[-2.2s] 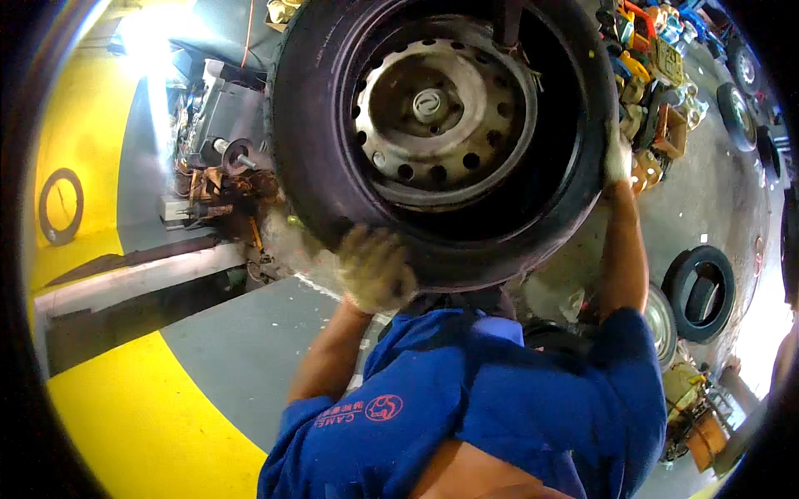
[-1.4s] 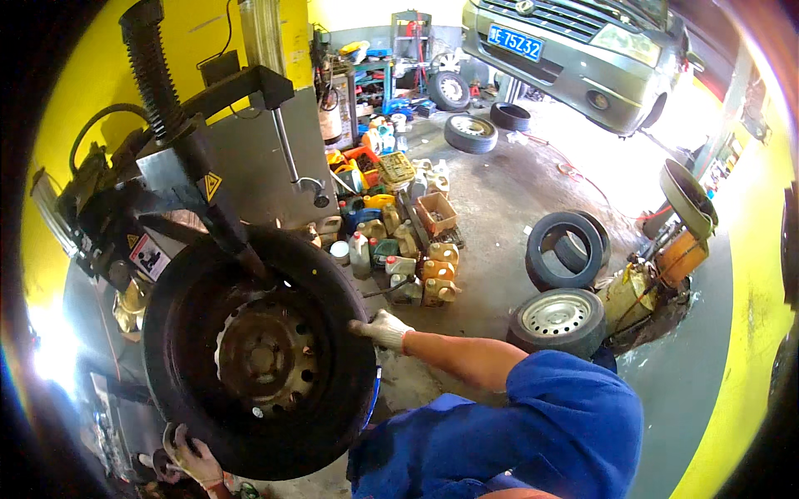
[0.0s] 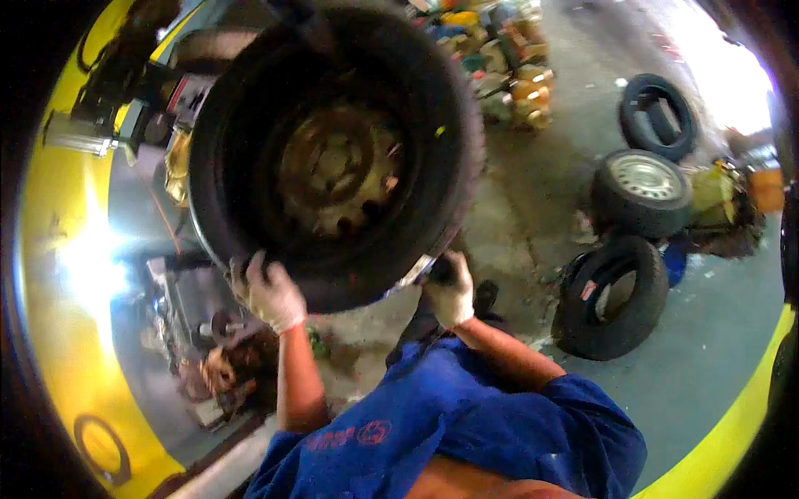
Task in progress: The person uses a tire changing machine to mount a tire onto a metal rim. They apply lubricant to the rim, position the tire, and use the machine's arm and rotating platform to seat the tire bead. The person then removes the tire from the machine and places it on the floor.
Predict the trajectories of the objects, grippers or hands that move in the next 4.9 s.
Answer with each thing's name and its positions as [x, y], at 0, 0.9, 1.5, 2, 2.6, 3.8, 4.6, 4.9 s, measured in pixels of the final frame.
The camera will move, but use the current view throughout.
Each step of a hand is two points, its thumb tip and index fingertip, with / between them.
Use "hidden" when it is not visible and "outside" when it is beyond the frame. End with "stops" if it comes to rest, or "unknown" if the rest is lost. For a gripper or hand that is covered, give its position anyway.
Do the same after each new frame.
black rubber tire: [335, 160] [338, 161] [330, 161] [335, 161] [341, 164] [344, 159] [354, 167] [353, 166]
left hand: [267, 267]/[257, 258] [244, 257]/[221, 258] [214, 214]/[210, 227] [234, 213]/[226, 225] [225, 192]/[229, 192] [243, 239]/[244, 269] [237, 193]/[240, 195] [212, 243]/[227, 250]
right hand: [418, 279]/[433, 261] [487, 179]/[488, 174] [412, 180]/[415, 172] [409, 150]/[418, 136] [440, 119]/[443, 110] [418, 79]/[453, 57] [423, 78]/[450, 53] [418, 77]/[446, 53]

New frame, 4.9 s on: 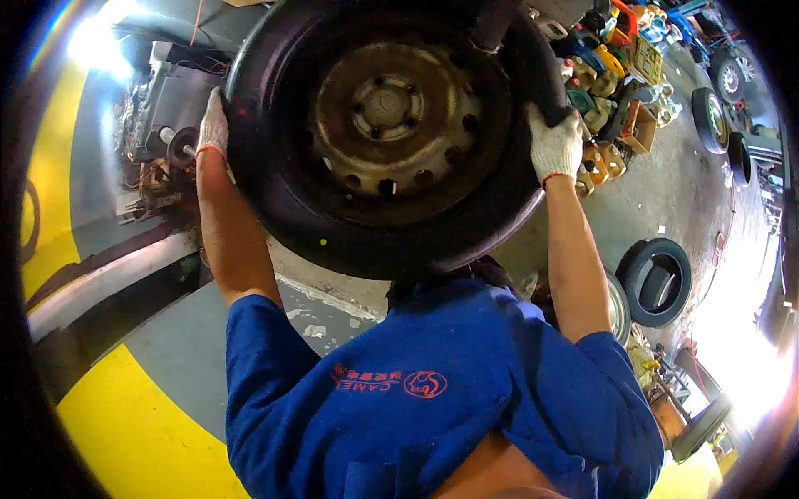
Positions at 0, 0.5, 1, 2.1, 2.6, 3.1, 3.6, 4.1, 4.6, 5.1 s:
black rubber tire: [395, 125] [394, 137] [400, 131] [392, 143] [382, 136] [384, 145] [377, 136] [374, 128] [375, 113] [366, 113]
left hand: [213, 88]/[225, 96] [210, 130]/[220, 144] [228, 131]/[204, 151] [239, 92]/[245, 123] [276, 157]/[222, 153] [268, 132]/[225, 120] [257, 127]/[224, 135] [259, 112]/[231, 125] [261, 68]/[234, 76] [279, 31]/[261, 30]
right hand: [529, 108]/[574, 112] [523, 109]/[571, 108] [524, 96]/[564, 97] [551, 104]/[567, 98] [536, 90]/[543, 87] [556, 133]/[544, 110] [501, 231]/[514, 217] [472, 238]/[483, 226] [435, 260]/[443, 252] [386, 271]/[391, 266]

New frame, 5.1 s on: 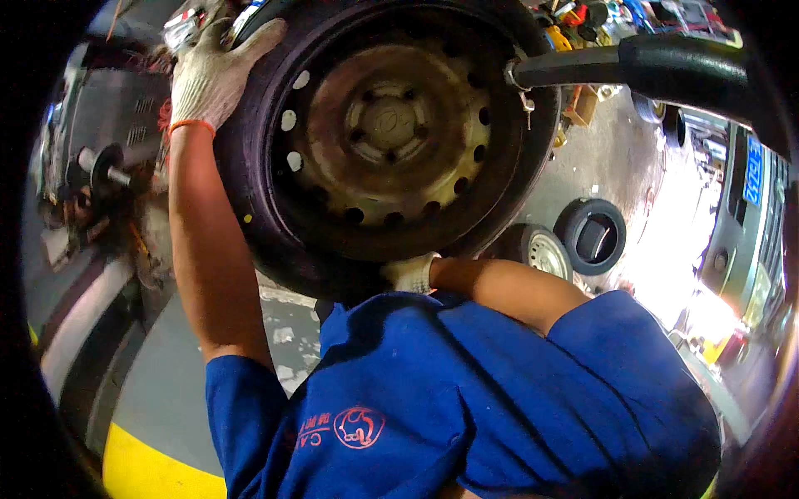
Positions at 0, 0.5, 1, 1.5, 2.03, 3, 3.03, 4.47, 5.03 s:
black rubber tire: [381, 140] [376, 135] [383, 137] [393, 132] [406, 131] [392, 121] [396, 118] [415, 151] [418, 150]
tarnished steel wheel rim: [387, 122] [387, 122] [394, 125] [398, 125] [413, 139] [398, 112] [401, 108] [407, 130] [407, 130]
left hand: [278, 27]/[234, 18] outside outside outside [260, 249]/[233, 222] [201, 95]/[196, 100] [205, 87]/[197, 90] [209, 98]/[201, 114] [471, 225]/[474, 205]
right hand: [393, 289]/[392, 280] [340, 295]/[343, 286] [283, 278]/[293, 274] [241, 251]/[250, 243] [209, 193]/[221, 191] [501, 321]/[493, 319] [495, 315]/[486, 315] [508, 197]/[540, 196] [520, 193]/[538, 186]

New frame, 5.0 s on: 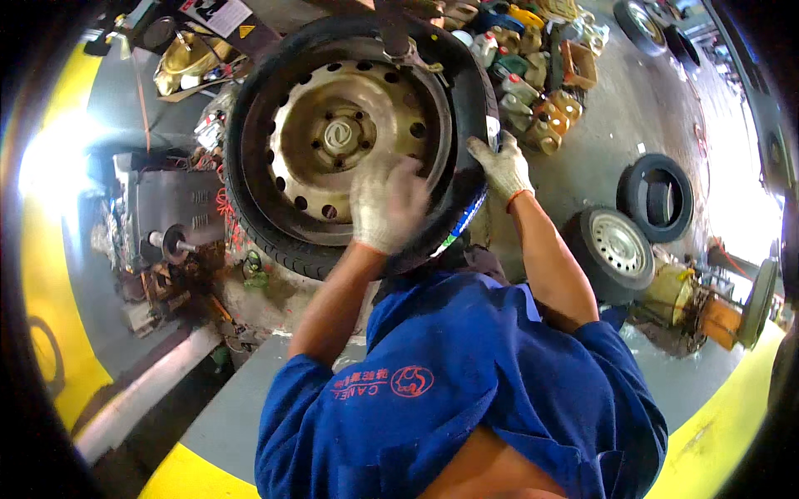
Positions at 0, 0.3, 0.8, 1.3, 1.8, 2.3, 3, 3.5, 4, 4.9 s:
black rubber tire: [360, 147] [359, 133] [366, 126] [363, 150] [355, 147] [359, 145] [353, 140] [371, 138] [356, 151] [345, 143]
tire changer mounting arm: [392, 25] [392, 25] [392, 25] [392, 25] [392, 25] [392, 25] [392, 25] outside hidden hidden
left hand: [408, 183]/[400, 163] [492, 171]/[492, 138] [487, 165]/[489, 144] [454, 195]/[435, 163] [388, 210]/[362, 190] [328, 224]/[311, 212] [335, 72]/[285, 54] outside [349, 2]/outside [297, 260]/[272, 278]
right hand: [468, 141]/[504, 133] [458, 113]/[492, 104] [451, 119]/[489, 109] [456, 134]/[493, 131] [453, 92]/[484, 87] [451, 115]/[489, 109] [454, 91]/[481, 84] [454, 92]/[469, 95] [449, 74]/[465, 67] [478, 121]/[504, 102]

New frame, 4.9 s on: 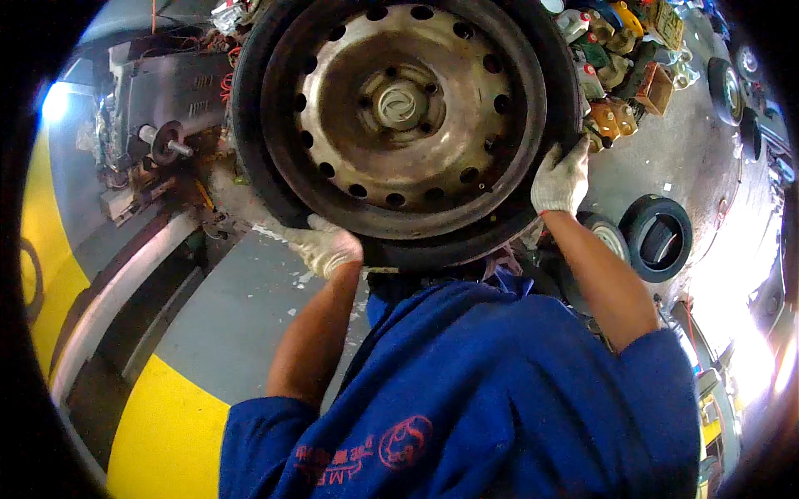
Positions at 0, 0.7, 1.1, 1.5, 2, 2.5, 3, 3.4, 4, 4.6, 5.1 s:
black rubber tire: [406, 115] [404, 98] [419, 94] [396, 105] [401, 108] [395, 114] [391, 121] [401, 120] [404, 104] stops
tarnished steel wheel rim: [398, 105] [396, 101] [412, 92] [379, 123] [385, 119] [380, 121] [382, 117] [393, 113] [393, 99] stops
blue and green tire label: [381, 269] [381, 269] [381, 269] [381, 269] [326, 241] [321, 255] [316, 269] [346, 268] [410, 367] [504, 371] [561, 361]
left hand: [310, 218]/[278, 227] [284, 210]/[270, 206] [366, 210]/[374, 211] [306, 203]/[311, 192] [296, 183]/[297, 167] [300, 203]/[300, 195] [291, 202]/[286, 195] [344, 259]/[349, 256] [400, 341]/[408, 326] [416, 338]/[420, 315] [524, 282]/[536, 266]
right hand: [556, 144]/[589, 137] [558, 131]/[587, 122] [515, 214]/[549, 199] [454, 246]/[478, 231] [439, 225]/[448, 221] [430, 235]/[436, 230] [431, 229]/[437, 227] [448, 225]/[453, 218] [438, 285]/[436, 261] [471, 300]/[478, 261] [542, 331]/[557, 311]

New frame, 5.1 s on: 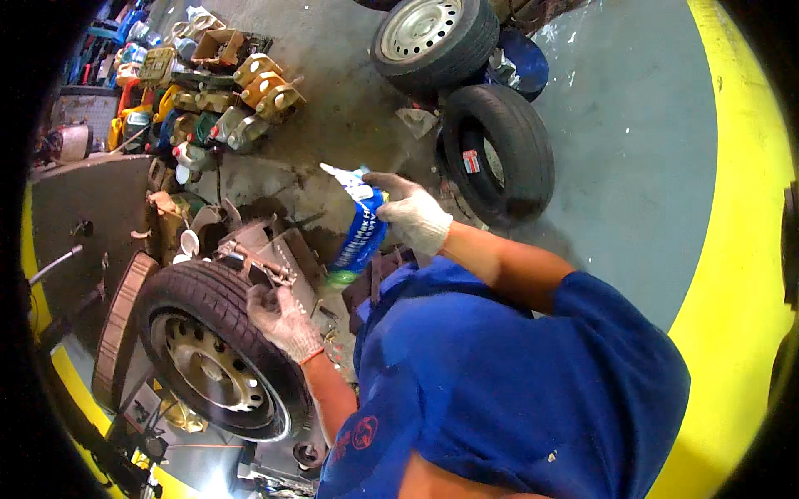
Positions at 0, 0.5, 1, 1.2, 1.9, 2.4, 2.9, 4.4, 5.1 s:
blue and green tire label: [358, 227] [318, 115] [302, 59] [297, 42] [330, 58] [328, 79] [341, 43] [582, 85] [556, 54]
left hand: [283, 288]/[261, 282] [339, 162]/[308, 130] [311, 90]/[311, 82] [300, 90]/[298, 87] [341, 87]/[338, 81] [336, 106]/[337, 114] [342, 65]/[345, 68] [345, 42]/[347, 43] [309, 97]/[306, 94]
right hand: [380, 215]/[363, 180] [360, 154]/[336, 116] [332, 65]/[333, 52] [326, 63]/[318, 52] [343, 75]/[344, 80] [335, 92]/[341, 97] [354, 63]/[354, 75] [577, 77]/[588, 80] [563, 37]/[573, 38]

